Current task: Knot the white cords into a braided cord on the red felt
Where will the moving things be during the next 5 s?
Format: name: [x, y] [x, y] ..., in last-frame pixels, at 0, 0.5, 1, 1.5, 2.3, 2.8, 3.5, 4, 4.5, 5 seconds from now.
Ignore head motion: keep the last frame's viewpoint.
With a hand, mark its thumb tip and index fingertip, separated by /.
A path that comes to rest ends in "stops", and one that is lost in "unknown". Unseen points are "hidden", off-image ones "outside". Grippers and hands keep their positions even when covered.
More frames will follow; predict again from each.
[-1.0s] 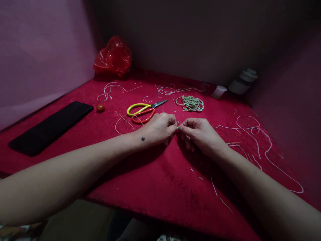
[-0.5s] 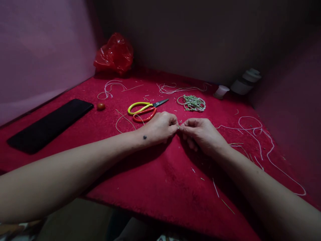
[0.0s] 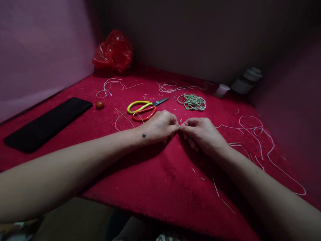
left hand: [178, 129]/[176, 134] [177, 129]/[176, 134] [176, 129]/[176, 134] [173, 131]/[174, 135] [172, 129]/[173, 134] [172, 127]/[173, 132] [174, 129]/[174, 128] [172, 131]/[173, 129] [173, 130]/[174, 127] [170, 132]/[174, 127]
right hand: [181, 130]/[185, 135] [179, 131]/[184, 136] [180, 131]/[184, 135] [180, 129]/[185, 136] [186, 130]/[184, 134] [187, 129]/[183, 133] [185, 130]/[183, 131] [186, 131]/[182, 130] [186, 132]/[181, 131] [186, 133]/[178, 131]

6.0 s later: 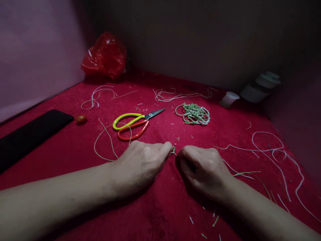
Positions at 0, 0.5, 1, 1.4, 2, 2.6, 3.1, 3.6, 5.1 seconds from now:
white and green cords being braided: [174, 151] [174, 151] [174, 152] [176, 152] [173, 149] [174, 153] [173, 153] [174, 151] [184, 160]
left hand: [161, 157]/[163, 158] [161, 158]/[164, 159] [165, 159]/[166, 157] [164, 158]/[167, 156] [164, 152]/[163, 149] [163, 152]/[162, 149] [162, 153]/[163, 149] [153, 148]/[158, 145] [175, 162]/[172, 157]
right hand: [185, 160]/[184, 168] [184, 159]/[181, 165] [184, 156]/[184, 163] [186, 156]/[186, 162] [184, 155]/[179, 155] [233, 189]/[230, 192] [264, 231]/[253, 224] [192, 163]/[189, 166] [200, 167]/[205, 181]

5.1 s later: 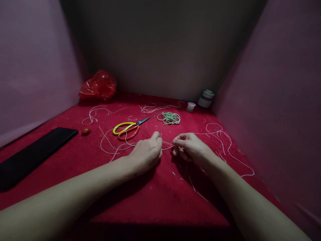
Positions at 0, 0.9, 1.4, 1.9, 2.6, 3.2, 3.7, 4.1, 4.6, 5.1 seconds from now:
left hand: [160, 146]/[158, 146] [161, 148]/[161, 149] [161, 144]/[161, 147] [160, 141]/[160, 143] [159, 142]/[159, 142] [140, 160]/[138, 163] [155, 146]/[151, 150] [135, 148]/[130, 154] [161, 149]/[154, 149] [155, 145]/[155, 146]
right hand: [173, 142]/[176, 147] [170, 142]/[167, 143] [167, 149]/[162, 140] [162, 145]/[158, 146] unknown

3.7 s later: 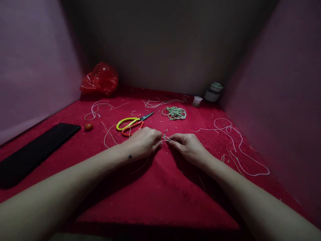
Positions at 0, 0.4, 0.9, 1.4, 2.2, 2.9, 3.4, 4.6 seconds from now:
left hand: [161, 143]/[156, 146] [140, 145]/[135, 150] [168, 146]/[159, 145] [161, 142]/[160, 143] [165, 141]/[164, 143] [162, 138]/[162, 141] [162, 140]/[161, 144] [163, 138]/[163, 143]
right hand: [169, 142]/[167, 144] [177, 142]/[177, 146] [180, 144]/[179, 148] [189, 142]/[191, 145] [169, 139]/[170, 142] [167, 137]/[167, 141] [167, 137]/[170, 141] [170, 141]/[167, 142]

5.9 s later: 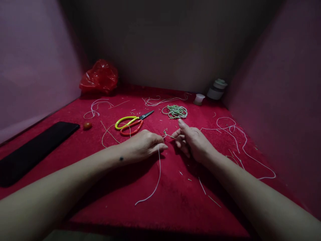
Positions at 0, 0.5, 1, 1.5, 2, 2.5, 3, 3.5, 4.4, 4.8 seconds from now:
white and green cords being braided: [166, 135] [164, 137] [166, 136] [171, 141] [170, 138] [167, 137] stops
left hand: [166, 147]/[161, 153] [178, 159]/[175, 168] [172, 142]/[173, 136] [174, 144]/[171, 151] [171, 140]/[166, 150] [169, 142]/[164, 151] [169, 141]/[164, 151] [168, 141]/[164, 151] [165, 140]/[167, 147] [167, 144]/[164, 151]
right hand: [177, 125]/[171, 139] [165, 147]/[162, 142] [178, 123]/[170, 141] [182, 118]/[174, 140] [174, 133]/[177, 139] [188, 153]/[188, 160] [189, 152]/[192, 150] [175, 141]/[174, 140] [172, 139]/[170, 145] [171, 140]/[169, 145]

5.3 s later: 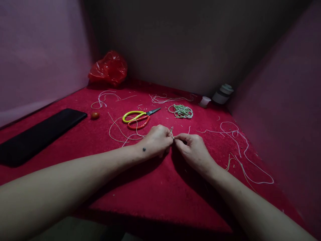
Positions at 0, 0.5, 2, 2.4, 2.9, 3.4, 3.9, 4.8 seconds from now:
left hand: [170, 141]/[170, 148] [157, 126]/[158, 127] [168, 135]/[167, 138] [168, 135]/[167, 139] [168, 135]/[167, 139] [166, 137]/[168, 138] [163, 139]/[168, 138] [169, 147]/[170, 146]
right hand: [178, 141]/[171, 146] [179, 140]/[172, 143] [182, 138]/[178, 135] [173, 136]/[172, 140] [173, 134]/[175, 138] [175, 134]/[174, 138] [175, 134]/[173, 138] [176, 137]/[173, 140]

